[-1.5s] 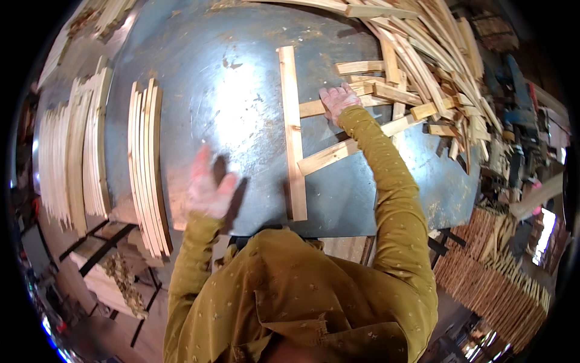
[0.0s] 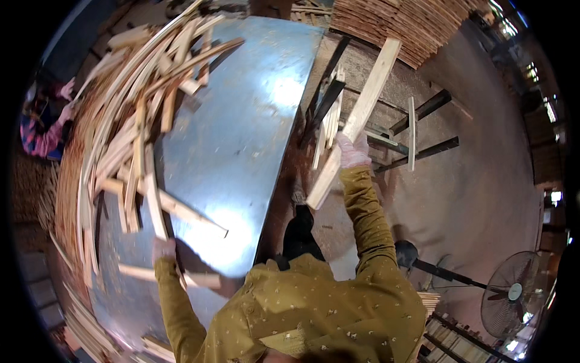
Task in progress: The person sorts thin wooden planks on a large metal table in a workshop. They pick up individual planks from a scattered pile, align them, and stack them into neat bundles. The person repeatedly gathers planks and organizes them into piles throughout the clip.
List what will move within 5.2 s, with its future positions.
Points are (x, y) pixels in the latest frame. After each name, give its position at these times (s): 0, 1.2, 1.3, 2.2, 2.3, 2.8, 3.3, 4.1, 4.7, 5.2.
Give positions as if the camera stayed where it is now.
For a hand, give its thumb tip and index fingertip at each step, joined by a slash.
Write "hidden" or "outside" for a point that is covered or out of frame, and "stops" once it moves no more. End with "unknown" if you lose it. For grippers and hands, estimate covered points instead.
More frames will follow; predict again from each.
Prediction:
pale wooden plank: (169, 276) (169, 276) (169, 276) (169, 276) (169, 276) (169, 276) (176, 293) (153, 228) hidden hidden
thin wooden plank: (179, 209) (183, 236) (184, 241) (189, 312) (190, 325) hidden hidden hidden hidden hidden
tan wooden plank: (154, 201) (190, 248) (185, 264) (168, 293) (176, 305) (189, 349) hidden hidden hidden hidden
bundle of aligned planks: (159, 348) (159, 348) (159, 348) (159, 348) (159, 348) (159, 348) (159, 348) outside outside (198, 359)
left hand: (170, 243)/(159, 243) (205, 257)/(192, 255) (214, 285)/(210, 269) (187, 317)/(187, 317) (191, 329)/(190, 331) outside (180, 310)/(188, 296) (224, 354)/outside (221, 361)/outside outside
right hand: (335, 135)/(343, 124) (289, 138)/(280, 123) (233, 181)/(225, 189) (167, 293)/(182, 293) (184, 313)/(192, 303) (203, 344)/(194, 334) (173, 291)/(169, 287) (122, 262)/(124, 243) (156, 332)/(158, 318) (185, 328)/(179, 314)

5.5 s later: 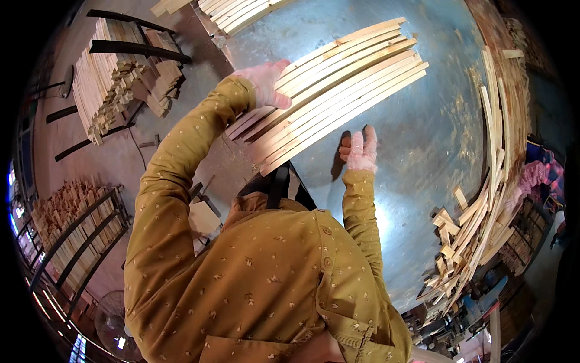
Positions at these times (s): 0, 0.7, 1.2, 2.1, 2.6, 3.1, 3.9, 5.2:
bundle of aligned planks: (337, 109) (337, 109) (337, 109) (330, 88) (352, 102) (349, 44) (293, 2) (293, 2)
small bundle of planks: (313, 71) (195, 77) (89, 69) hidden hidden hidden hidden hidden
left hand: (286, 103)/(288, 65) (200, 180)/(207, 117) (102, 74)/(89, 84) (302, 89)/(295, 43) (345, 69)/(360, 84) (316, 55)/(306, 32) (326, 72)/(334, 40) (443, 182)/(430, 144)
right hand: (356, 134)/(367, 127) (357, 137)/(360, 130) (369, 182)/(374, 182) (316, 116)/(325, 115) (334, 135)/(330, 116) (295, 78)/(329, 75) (421, 190)/(431, 187) (410, 202)/(430, 188)

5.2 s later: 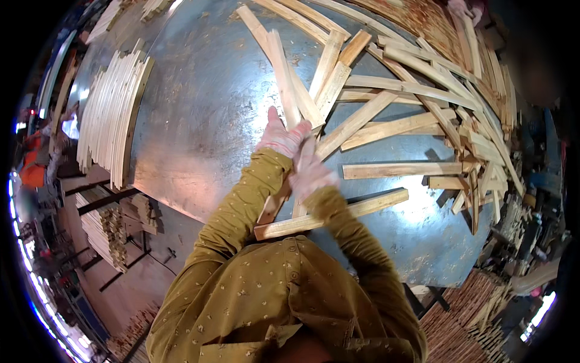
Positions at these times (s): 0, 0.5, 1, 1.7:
long pale wooden plank: (290, 104) (233, 120) (235, 129) (226, 134)
long pale wooden plank: (283, 68) (259, 96) (237, 120) (226, 134)
light wooden plank: (322, 77) (322, 77) (319, 98) (307, 98)
left hand: (307, 125)/(267, 109) (221, 108)/(248, 109) (239, 143)/(245, 139) (223, 140)/(236, 139)
right hand: (296, 176)/(316, 143) (264, 145)/(278, 128) (303, 123)/(338, 115) (287, 110)/(309, 108)

